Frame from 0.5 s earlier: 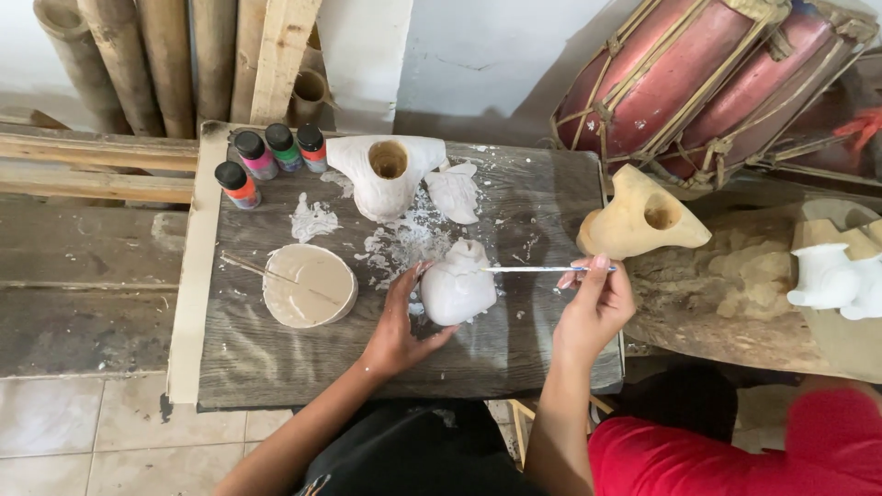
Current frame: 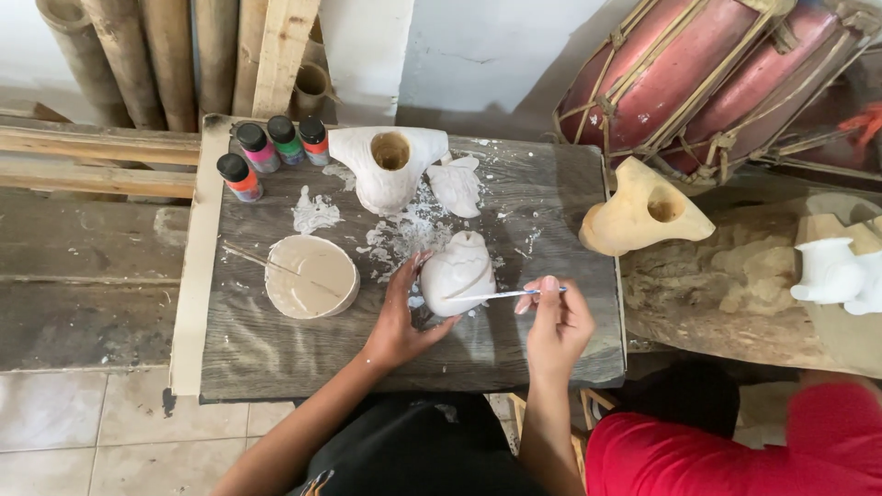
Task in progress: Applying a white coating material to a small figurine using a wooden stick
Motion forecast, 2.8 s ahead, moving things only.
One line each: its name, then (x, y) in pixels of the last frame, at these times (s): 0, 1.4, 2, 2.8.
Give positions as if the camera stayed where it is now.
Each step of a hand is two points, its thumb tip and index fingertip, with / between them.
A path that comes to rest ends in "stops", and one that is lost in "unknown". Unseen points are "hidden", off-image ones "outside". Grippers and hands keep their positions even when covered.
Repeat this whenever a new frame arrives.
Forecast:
thin white-coated stick: (504, 293) (500, 302) (502, 296) (526, 291)
right hand: (553, 278)/(530, 292) (549, 287)/(527, 301) (551, 287)/(527, 300) (588, 290)/(562, 295)

